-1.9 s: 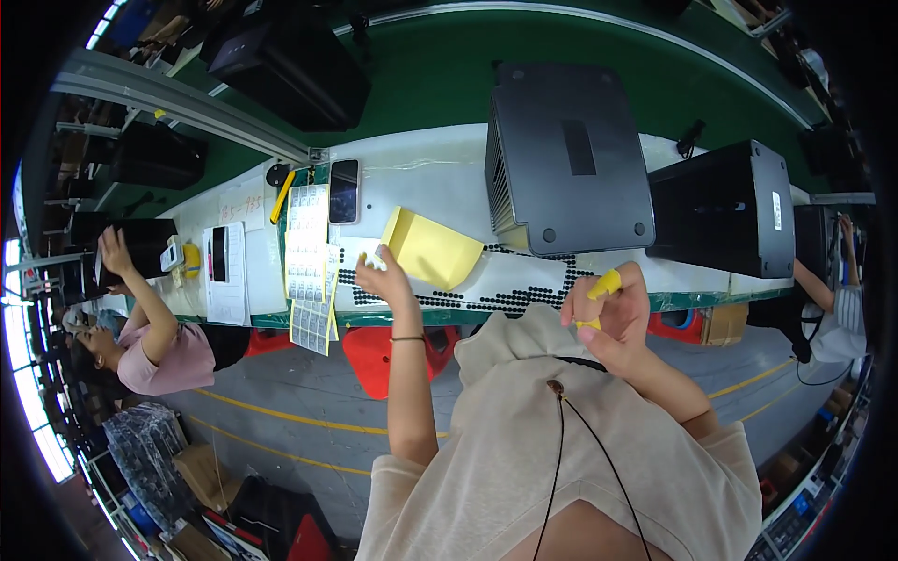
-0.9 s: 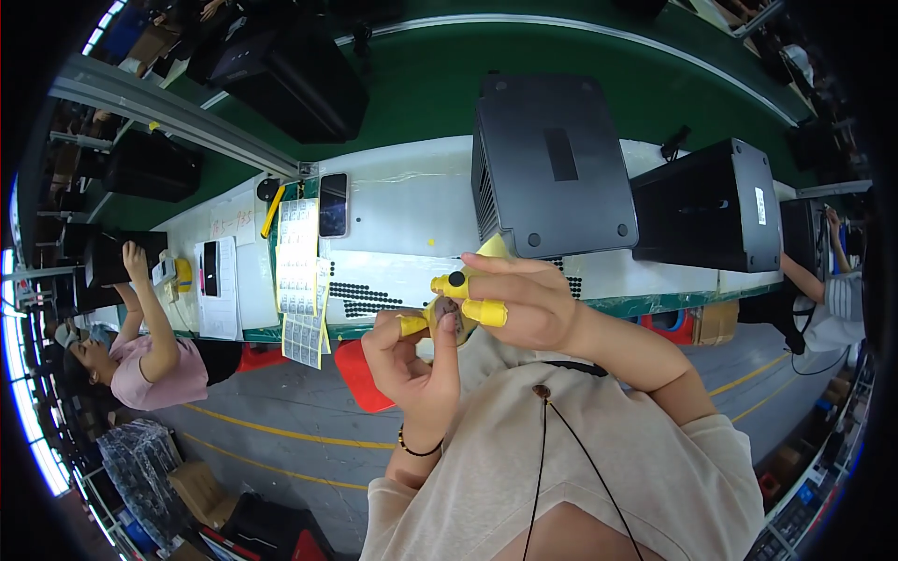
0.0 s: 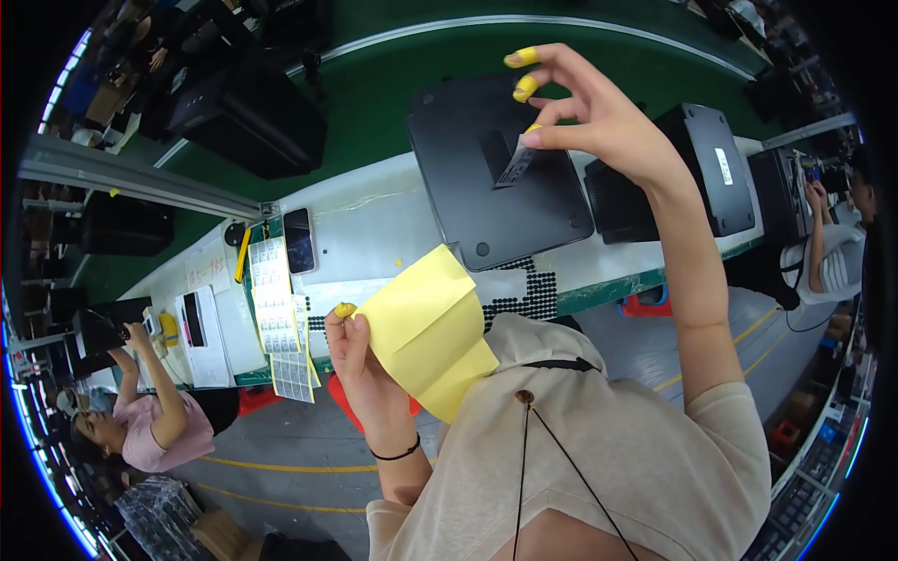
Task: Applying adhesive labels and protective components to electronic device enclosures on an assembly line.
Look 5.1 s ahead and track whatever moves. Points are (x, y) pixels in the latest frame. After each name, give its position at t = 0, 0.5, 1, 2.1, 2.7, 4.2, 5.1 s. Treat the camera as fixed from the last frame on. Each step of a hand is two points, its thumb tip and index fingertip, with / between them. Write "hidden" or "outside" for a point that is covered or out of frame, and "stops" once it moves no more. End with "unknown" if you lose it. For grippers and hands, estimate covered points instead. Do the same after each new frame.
yellow label backing sheet: (425, 331) (421, 326) (421, 324) (422, 322) (381, 297) stops
black device enclosure: (498, 171) (498, 171) (498, 171) (498, 171) (491, 172) (615, 197) (714, 153)
black device enclosure: (688, 175) (688, 175) (688, 175) (688, 175) (688, 175) (695, 178) (754, 161)
silver printed label: (516, 163) (501, 161) (497, 164) (494, 167) (752, 139) stops
left hand: (358, 317)/(353, 307) (352, 313)/(347, 302) (350, 310)/(345, 298) (350, 310)/(344, 296) (322, 302)/(312, 307) (559, 200)/(580, 199) (636, 151)/(620, 165)
right hand: (534, 134)/(522, 59) (501, 128)/(457, 67) (497, 128)/(458, 74) (489, 132)/(458, 79) (531, 126)/(565, 74) (726, 160)/(746, 148) (772, 142)/(783, 132)

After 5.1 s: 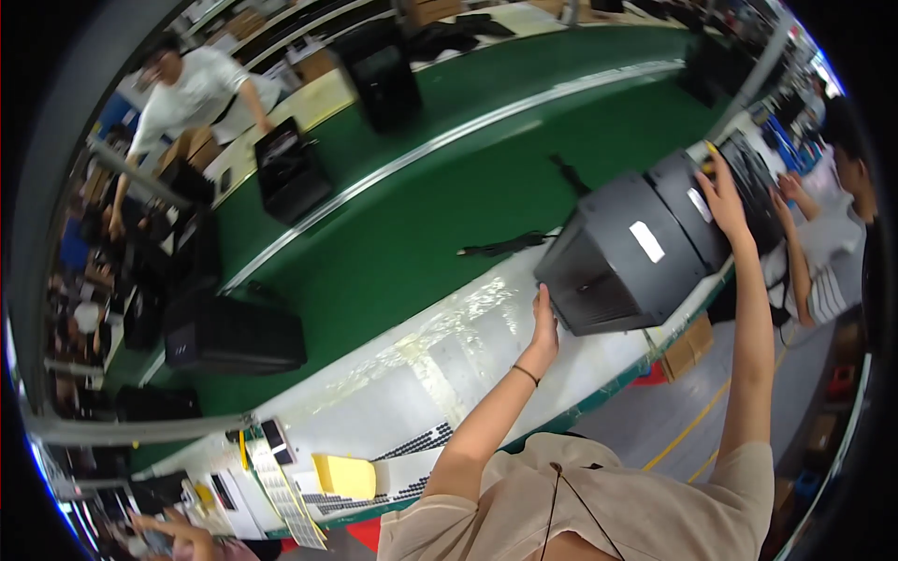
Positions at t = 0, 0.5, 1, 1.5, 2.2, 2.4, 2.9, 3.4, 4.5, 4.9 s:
black device enclosure: (620, 255) (601, 271) stops
black device enclosure: (236, 337) (235, 322) (242, 334) (356, 360) (412, 379) (366, 412) (351, 431) stops
small black rubber pad: hidden hidden hidden hidden hidden hidden (346, 534) (346, 531) (326, 486) (329, 434)
left hand: (536, 285)/(536, 292) (185, 349)/(184, 368) (205, 365)/(186, 364) (294, 392)/(308, 372) (416, 469)/(329, 436) (402, 478)/(330, 451) (358, 528)/(318, 517) (360, 529)/(310, 519) (353, 515)/(315, 496) (340, 514)/(296, 499)
right hand: (705, 176)/(715, 150) (625, 259)/(638, 232) (375, 311)/(386, 303) (386, 350)/(370, 366) (408, 308)/(392, 313) (374, 325)/(380, 307) (359, 533)/(336, 525) (358, 531)/(354, 528) (347, 495)/(338, 488) (349, 423)/(349, 416)

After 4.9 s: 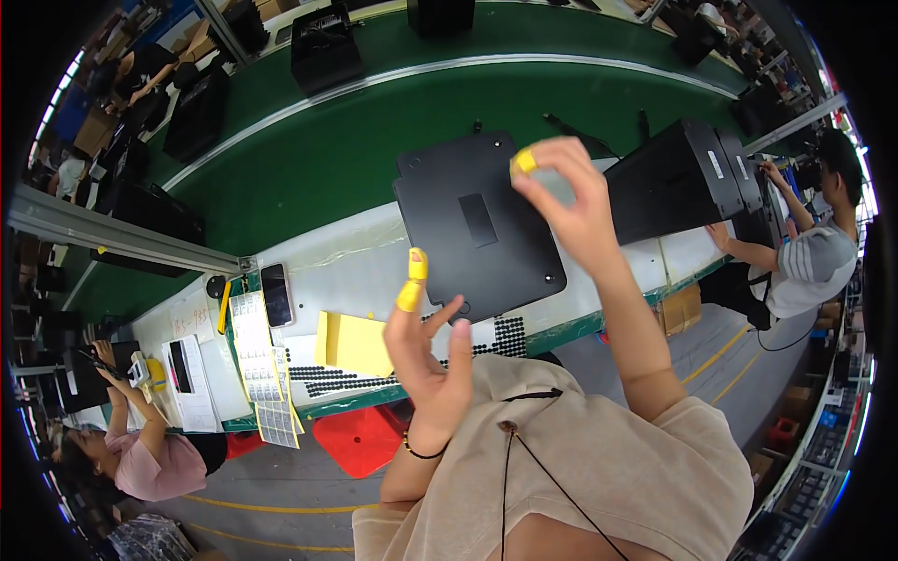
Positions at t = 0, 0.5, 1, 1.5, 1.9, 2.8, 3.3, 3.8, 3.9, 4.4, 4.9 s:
small black rubber pad: (493, 193) (501, 140) stops
small black rubber pad: hidden hidden hidden hidden hidden hidden hidden (438, 334) (448, 320) (462, 303) hidden
left hand: (459, 323)/(407, 290) (378, 339)/(359, 321) (412, 354)/(407, 338) (447, 365)/(439, 340) (456, 362)/(459, 348) (457, 351)/(460, 344) (438, 353)/(430, 346) (434, 337)/(418, 327) (443, 325)/(429, 312) (454, 311)/(454, 299) (466, 315)/(429, 280)
right hand: (519, 189)/(527, 176) (510, 143)/(514, 137) (516, 172)/(514, 146) (526, 320)/(523, 312) (494, 346)/(487, 338) (546, 294)/(551, 289) (555, 277)/(561, 273) (555, 270)/(575, 238) (547, 271)/(565, 231) (544, 271)/(560, 232) (537, 200)/(547, 176)

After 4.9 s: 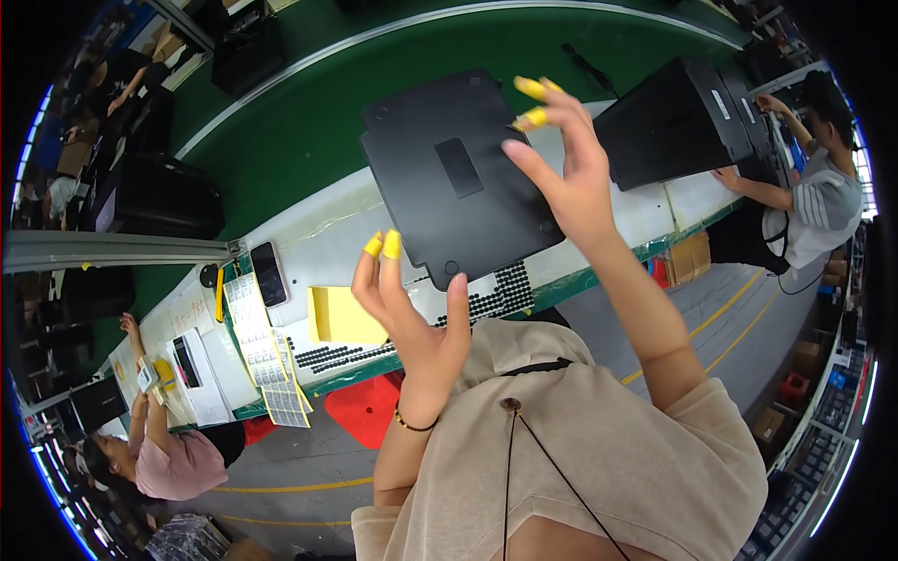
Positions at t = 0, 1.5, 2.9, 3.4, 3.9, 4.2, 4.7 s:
yellow label backing sheet: (345, 316) (345, 316) (472, 355) (465, 327) (481, 369) (477, 369) (465, 371)
silver printed label: hidden hidden hidden hidden (514, 323) (514, 326) (493, 307)
left hand: (454, 278)/(407, 243) (302, 338)/(294, 334) (443, 376)/(443, 354) (443, 372)/(437, 351) (428, 391)/(430, 375) (422, 385)/(423, 369) (429, 367)/(431, 326)
right hand: (522, 143)/(532, 115) (472, 251)/(443, 226) (476, 347)/(482, 316) (485, 333)/(492, 316) (492, 341)/(490, 326) (500, 323)/(497, 320) (490, 297)/(485, 285)

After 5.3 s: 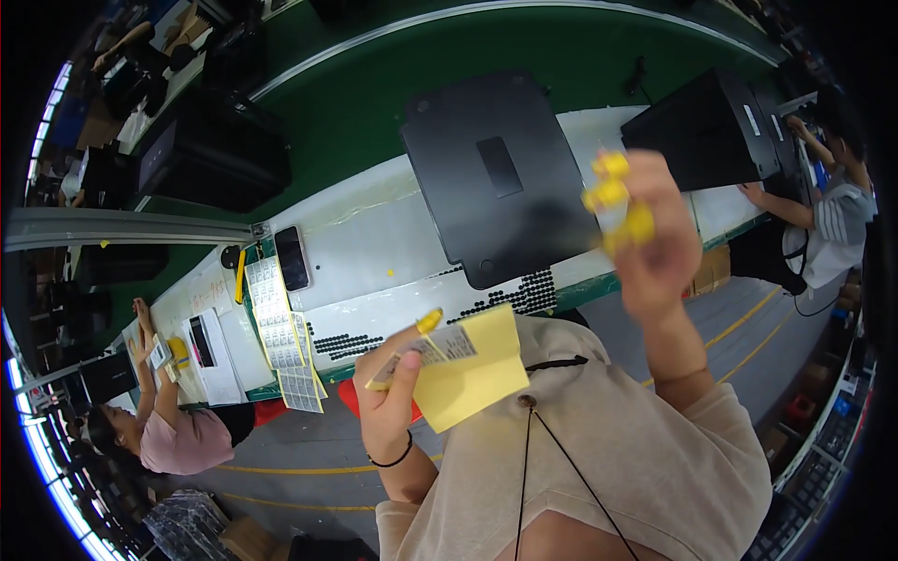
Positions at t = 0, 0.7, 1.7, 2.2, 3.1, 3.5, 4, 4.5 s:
yellow label backing sheet: (466, 365) (478, 355) (479, 351) (460, 339) (458, 301) (489, 289) (474, 308) (365, 292)
black device enclosure: (498, 175) (498, 175) (498, 175) (499, 175) (671, 144) stops
silver printed label: (612, 215) (501, 170) (501, 176) (717, 123) stops
silver printed label: hidden hidden hidden hidden hidden (483, 250) (445, 262) (465, 212)
left hand: (415, 352)/(423, 322) (449, 336)/(459, 309) (451, 332)/(460, 306) (423, 325)/(432, 302) (418, 276)/(430, 270) (451, 259)/(461, 253) (418, 266)/(425, 261) (283, 219)/(257, 229)
right hand: (585, 240)/(597, 226) (499, 155)/(487, 108) (495, 133)/(488, 95) (547, 114)/(540, 94) (712, 106)/(711, 100) (606, 167)/(606, 142) (454, 261)/(448, 250) (486, 219)/(485, 212)

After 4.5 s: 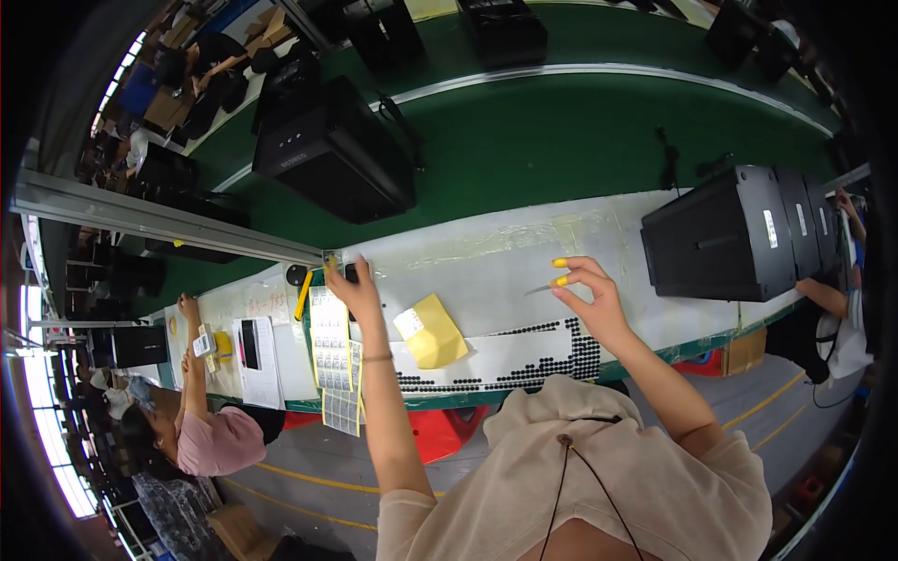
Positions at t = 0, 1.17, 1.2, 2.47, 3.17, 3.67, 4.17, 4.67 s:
black device enclosure: (334, 150) (425, 230) (430, 232) (530, 283) stops
silver printed label: (540, 289) hidden hidden hidden hidden hidden (584, 268) (534, 284)
left hand: (363, 256)/(334, 258) (344, 243)/(358, 225) (356, 249)/(365, 228) outside/(515, 559) unknown
right hand: (557, 298)/(558, 292) (478, 188)/(464, 217) (485, 194)/(469, 222) unknown

